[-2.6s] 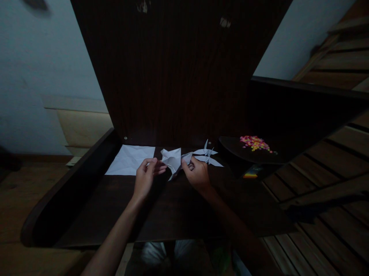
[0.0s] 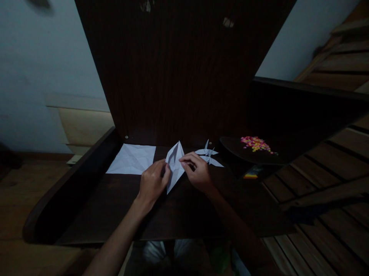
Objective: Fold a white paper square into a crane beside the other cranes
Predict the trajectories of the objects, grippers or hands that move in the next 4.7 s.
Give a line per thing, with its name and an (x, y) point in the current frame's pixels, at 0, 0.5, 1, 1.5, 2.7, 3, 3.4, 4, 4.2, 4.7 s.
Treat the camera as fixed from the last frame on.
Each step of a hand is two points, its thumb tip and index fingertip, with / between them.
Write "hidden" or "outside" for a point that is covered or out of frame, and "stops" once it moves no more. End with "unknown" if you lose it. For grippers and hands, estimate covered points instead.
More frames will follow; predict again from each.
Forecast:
creased white origami paper: (175, 166) (175, 167) (173, 166) (171, 165) (178, 170) (179, 176) (177, 184) (177, 181) (179, 177) (181, 172)
left hand: (168, 167)/(170, 164) (167, 167)/(167, 163) (162, 168)/(161, 169) (161, 161)/(161, 158) (160, 172)/(164, 160) (170, 174)/(173, 165) (174, 182)/(175, 179) (169, 179)/(173, 177) (169, 173)/(174, 171) (163, 168)/(167, 165)
right hand: (184, 162)/(180, 163) (181, 165)/(185, 168) (183, 161)/(183, 165) (181, 165)/(181, 167) (192, 167)/(191, 170) (187, 173)/(184, 174) (185, 181)/(181, 177) (189, 178)/(182, 179) (191, 176)/(184, 176) (194, 163)/(196, 164)

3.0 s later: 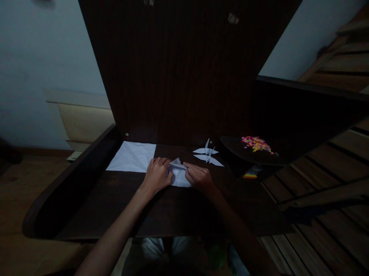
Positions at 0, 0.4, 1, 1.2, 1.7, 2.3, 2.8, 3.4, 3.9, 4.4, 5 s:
creased white origami paper: (179, 174) (177, 182) (178, 179) (179, 175) (181, 170) (180, 173) (177, 178) stops
left hand: (170, 172)/(173, 163) (174, 180)/(175, 177) (169, 177)/(173, 176) (169, 171)/(175, 169) (163, 166)/(167, 163) (162, 173)/(165, 170) (169, 176)/(172, 176) (176, 180)/(174, 167) (180, 193)/(174, 166) stops
right hand: (187, 172)/(184, 173) (185, 180)/(181, 175) (189, 176)/(182, 177) (191, 175)/(185, 174) (194, 161)/(196, 163) (192, 165)/(194, 165) (186, 174)/(176, 169) (178, 181)/(180, 165) (192, 190)/(195, 166) (195, 169)/(199, 162) (196, 165)/(197, 166)

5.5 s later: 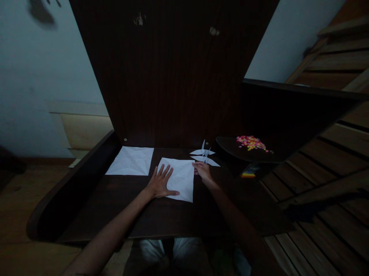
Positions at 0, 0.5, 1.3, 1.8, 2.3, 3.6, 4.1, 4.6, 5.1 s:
creased white origami paper: (176, 179) (174, 173) (127, 148) (130, 160) stops
left hand: (178, 194)/(173, 169) (164, 166)/(156, 158) (124, 159)/(130, 151) (123, 171)/(130, 163) (123, 173)/(133, 166) (136, 178)/(136, 172) (138, 177)/(135, 173) (145, 161)/(141, 153) (138, 161)/(139, 153)
right hand: (191, 163)/(194, 165) (194, 153)/(196, 155) (170, 163)/(170, 165) (153, 169)/(154, 171) (149, 168)/(148, 168) (149, 168)/(148, 159) (148, 167)/(151, 161) (150, 168)/(152, 160) (133, 159)/(137, 155)

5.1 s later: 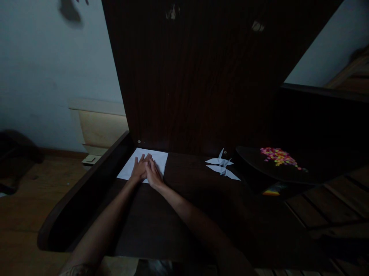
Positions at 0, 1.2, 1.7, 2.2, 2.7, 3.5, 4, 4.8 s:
right hand: (147, 163)/(150, 159) (164, 167)/(166, 158) (145, 167)/(148, 158) (160, 171)/(164, 159) (160, 178)/(163, 161) (160, 182)/(164, 168) (165, 180)/(163, 167) (160, 172)/(160, 166)

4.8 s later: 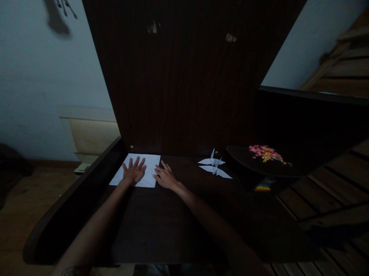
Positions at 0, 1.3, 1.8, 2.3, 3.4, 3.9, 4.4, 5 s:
left hand: (145, 166)/(143, 159) (150, 161)/(143, 155) (151, 162)/(145, 155) (151, 162)/(144, 154) (145, 181)/(139, 166) (145, 183)/(140, 165) (145, 178)/(136, 167) (149, 180)/(138, 167)

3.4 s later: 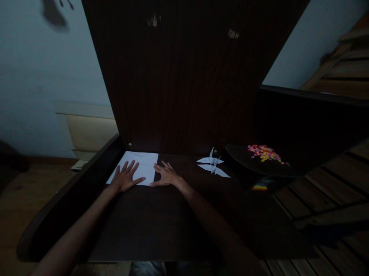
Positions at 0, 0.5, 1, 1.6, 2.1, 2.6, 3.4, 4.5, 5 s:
white paper crane: (213, 169) (213, 169) (213, 169) (213, 169) (213, 169) (212, 172) (183, 186) (181, 182) (181, 182)
left hand: (143, 179)/(138, 164) (144, 181)/(138, 163) (144, 176)/(134, 165) (147, 178)/(136, 165) (148, 181)/(140, 167) (150, 182)/(144, 166) (185, 191)/(172, 181) (172, 183)/(175, 181) (174, 194)/(177, 202)
right hand: (150, 187)/(152, 167) (154, 179)/(154, 168) (155, 182)/(154, 170) (166, 175)/(163, 169) (220, 166)/(213, 159) (214, 172)/(210, 168) (195, 183)/(193, 182) (193, 177)/(196, 170) (190, 182)/(191, 180)

